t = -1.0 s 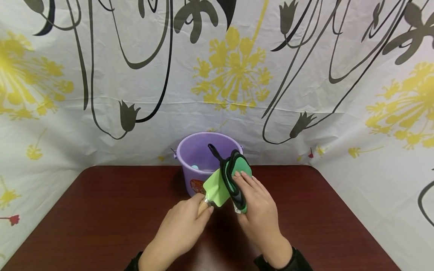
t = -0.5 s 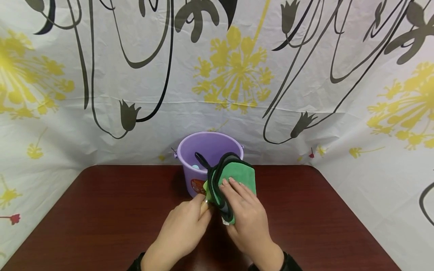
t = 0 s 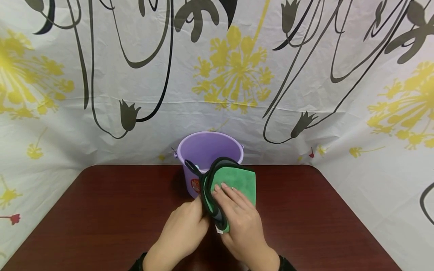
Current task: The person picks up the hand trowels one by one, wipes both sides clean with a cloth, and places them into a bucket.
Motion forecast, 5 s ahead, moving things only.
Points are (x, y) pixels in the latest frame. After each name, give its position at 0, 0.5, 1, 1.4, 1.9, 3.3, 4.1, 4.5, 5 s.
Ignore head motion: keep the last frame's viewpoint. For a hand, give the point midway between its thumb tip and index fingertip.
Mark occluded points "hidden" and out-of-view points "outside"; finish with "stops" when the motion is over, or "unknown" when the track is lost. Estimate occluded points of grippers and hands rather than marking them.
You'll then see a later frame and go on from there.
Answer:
light green hand trowel: (207, 194) (206, 197) (206, 199) (211, 193) (213, 192) hidden (207, 199) (214, 193) (220, 194)
green cloth with black trim: (229, 189) (229, 188) (231, 186) (234, 181) (236, 179) (229, 189) (231, 187) (238, 179) (254, 189)
right hand: (227, 206) (226, 201) (229, 198) (238, 192) (241, 187) (228, 204) (223, 196) (233, 187) (258, 182)

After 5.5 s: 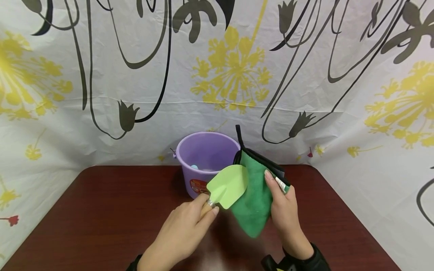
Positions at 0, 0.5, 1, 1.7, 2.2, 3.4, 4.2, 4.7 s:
light green hand trowel: (220, 193) (219, 192) (217, 189) (214, 185) stops
green cloth with black trim: (256, 191) (252, 192) (246, 198) (235, 205) (224, 214) (234, 209) (232, 209) (225, 213)
left hand: (215, 214) (213, 213) (213, 211) (210, 207) (209, 204) (211, 207) stops
right hand: (265, 178) (263, 174) (260, 173) (249, 180) (236, 189) (246, 182) (243, 185) (236, 188)

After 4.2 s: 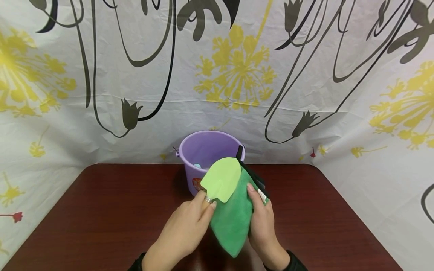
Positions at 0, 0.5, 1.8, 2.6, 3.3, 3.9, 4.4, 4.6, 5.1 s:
light green hand trowel: (216, 187) (214, 186) (212, 184) (214, 185) (219, 191) (222, 192) (221, 194) (222, 194) (224, 196)
green cloth with black trim: (235, 209) (229, 213) (222, 221) (227, 217) (223, 212) (224, 211) (226, 210) (228, 209) (234, 200)
left hand: (214, 209) (212, 207) (209, 206) (211, 208) (215, 213) (219, 214) (216, 215) (217, 216) (217, 219)
right hand: (247, 184) (240, 188) (232, 193) (239, 189) (237, 183) (240, 183) (241, 182) (244, 181) (255, 177)

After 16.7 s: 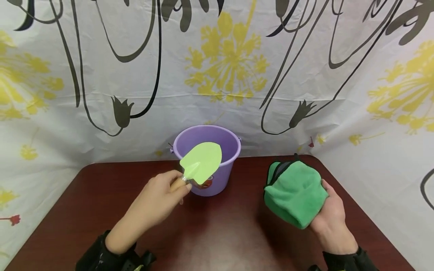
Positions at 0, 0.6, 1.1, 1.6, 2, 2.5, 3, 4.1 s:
light green hand trowel: (195, 169) (180, 145) (184, 143) (189, 148) (192, 148) (196, 149) (201, 153) (206, 158)
green cloth with black trim: hidden hidden (322, 196) (329, 193) (325, 194) (311, 198) (303, 203) (302, 201)
left hand: (190, 187) (175, 163) (174, 160) (176, 158) (181, 155) (188, 153) (194, 154) (199, 158)

